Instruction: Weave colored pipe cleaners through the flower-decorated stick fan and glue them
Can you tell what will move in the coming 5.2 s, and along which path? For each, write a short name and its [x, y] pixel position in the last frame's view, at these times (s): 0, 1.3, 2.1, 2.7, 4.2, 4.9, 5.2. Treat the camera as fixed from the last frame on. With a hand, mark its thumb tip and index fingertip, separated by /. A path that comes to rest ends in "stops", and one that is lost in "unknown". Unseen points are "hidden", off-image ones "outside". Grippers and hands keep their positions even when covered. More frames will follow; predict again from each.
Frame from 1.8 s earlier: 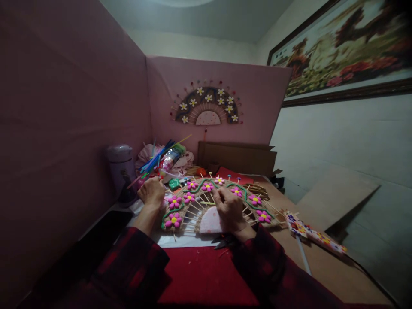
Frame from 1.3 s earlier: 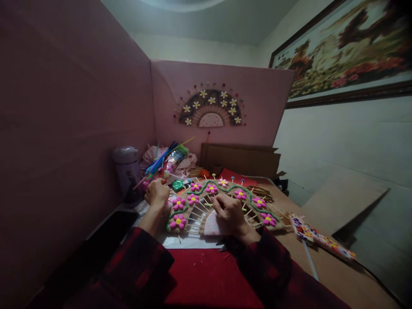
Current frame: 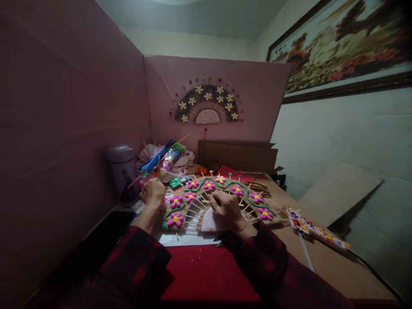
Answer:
bunch of blue and green pipe cleaners: [157, 157] [157, 157] [157, 157] [157, 157] [160, 153] [155, 147] [155, 145]
left hand: [160, 181]/[161, 182] [165, 180]/[168, 181] [156, 167]/[151, 168] [156, 171]/[153, 172] [154, 163]/[155, 162] [151, 159]/[151, 156] [156, 159]/[155, 159]

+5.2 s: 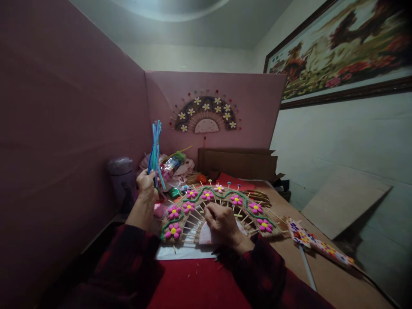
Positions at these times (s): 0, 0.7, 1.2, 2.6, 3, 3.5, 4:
bunch of blue and green pipe cleaners: [154, 157] [196, 166] [224, 182] [199, 215] [203, 217] stops
left hand: [156, 170]/[155, 170] [194, 186]/[190, 188] [222, 204]/[220, 199] [209, 199]/[211, 212] [213, 205]/[212, 215] stops
right hand: [207, 210]/[208, 217] [218, 195]/[210, 194] [216, 193]/[215, 195] [217, 192]/[214, 200] [218, 192]/[220, 200] [226, 190]/[228, 197] [220, 194]/[220, 194]

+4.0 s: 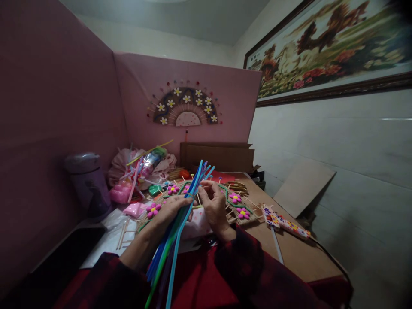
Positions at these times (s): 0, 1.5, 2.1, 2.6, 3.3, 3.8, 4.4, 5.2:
bunch of blue and green pipe cleaners: [181, 215] [183, 217] [185, 213] [163, 154] [139, 150] [134, 157] [130, 161] [130, 161]
purple pipe cleaner: hidden [220, 186] [235, 176] [256, 173] [242, 168] [235, 168] [236, 167] [233, 169]
left hand: [193, 200]/[194, 210] [199, 204]/[200, 211] [199, 205]/[201, 211] [169, 152]/[170, 160] [143, 154]/[135, 151] [144, 167]/[143, 166] [174, 157]/[172, 159] [199, 198]/[201, 203]
right hand: [200, 188]/[201, 187] [228, 174]/[227, 180] [231, 174]/[230, 180] [242, 174]/[241, 178] [231, 174]/[230, 179] [225, 176]/[224, 181] stops

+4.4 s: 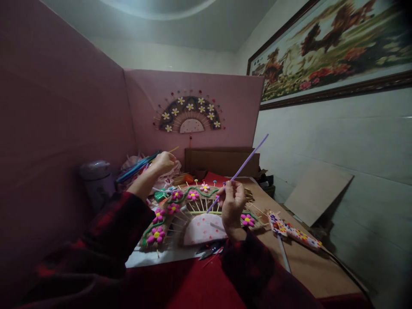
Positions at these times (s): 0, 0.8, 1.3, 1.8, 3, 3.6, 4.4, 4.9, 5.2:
purple pipe cleaner: [238, 173] [235, 175] [238, 176] [235, 177] [227, 180] [229, 174] [258, 209] [234, 192] [221, 187]
left hand: [178, 163]/[177, 165] [202, 204]/[204, 208] [156, 193]/[160, 193] [149, 193]/[152, 190] [204, 211]/[205, 224] [196, 217]/[200, 221] [190, 206]/[195, 211] [193, 206]/[193, 208] [193, 206]/[194, 210]
right hand: [230, 182]/[229, 184] [227, 181]/[227, 184] [228, 182]/[227, 185] [226, 183]/[227, 186] [221, 182]/[222, 185] [207, 190]/[210, 193] [190, 204]/[191, 207] [193, 203]/[195, 207] [193, 204]/[195, 208]

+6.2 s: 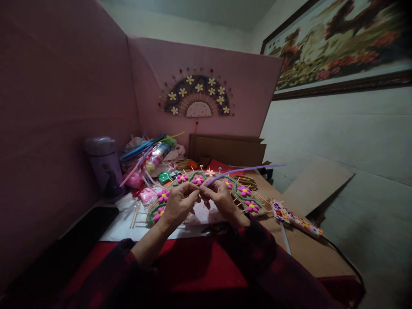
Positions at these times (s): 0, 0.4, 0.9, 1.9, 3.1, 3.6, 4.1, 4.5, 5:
purple pipe cleaner: [240, 170] [236, 172] [234, 169] [239, 166] [233, 172] [234, 178] [249, 174] [237, 177] [245, 180]
left hand: [202, 190]/[201, 194] [201, 191]/[202, 190] [198, 191]/[202, 194] [195, 194]/[198, 197] [194, 188]/[196, 192] [197, 187]/[196, 188] [190, 193]/[194, 194] [197, 187]/[197, 188] [189, 194]/[194, 196]
right hand: [201, 186]/[203, 192] [202, 185]/[204, 192] [201, 184]/[203, 194] [199, 185]/[202, 194] [199, 185]/[199, 193] [200, 183]/[198, 192] [195, 187]/[196, 197] [201, 183]/[199, 190] [196, 186]/[197, 197]

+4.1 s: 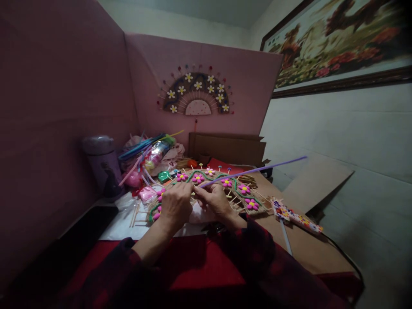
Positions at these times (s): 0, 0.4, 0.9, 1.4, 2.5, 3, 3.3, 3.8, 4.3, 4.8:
purple pipe cleaner: [248, 173] [237, 175] [245, 178] [243, 180] [234, 190] [248, 186] [247, 189] [247, 179] [244, 178] [239, 185]
left hand: [189, 192]/[193, 193] [196, 185]/[196, 186] [188, 193]/[193, 195] [191, 189]/[194, 191] [193, 185]/[193, 186] [189, 189]/[193, 191] [195, 187]/[196, 188] [190, 191]/[195, 194] stops
right hand: [194, 186]/[195, 196] [200, 182]/[198, 189] [195, 185]/[196, 195] [198, 184]/[198, 193] [200, 184]/[198, 187] [198, 187]/[200, 191] [201, 184]/[201, 189] [196, 188]/[198, 194] stops

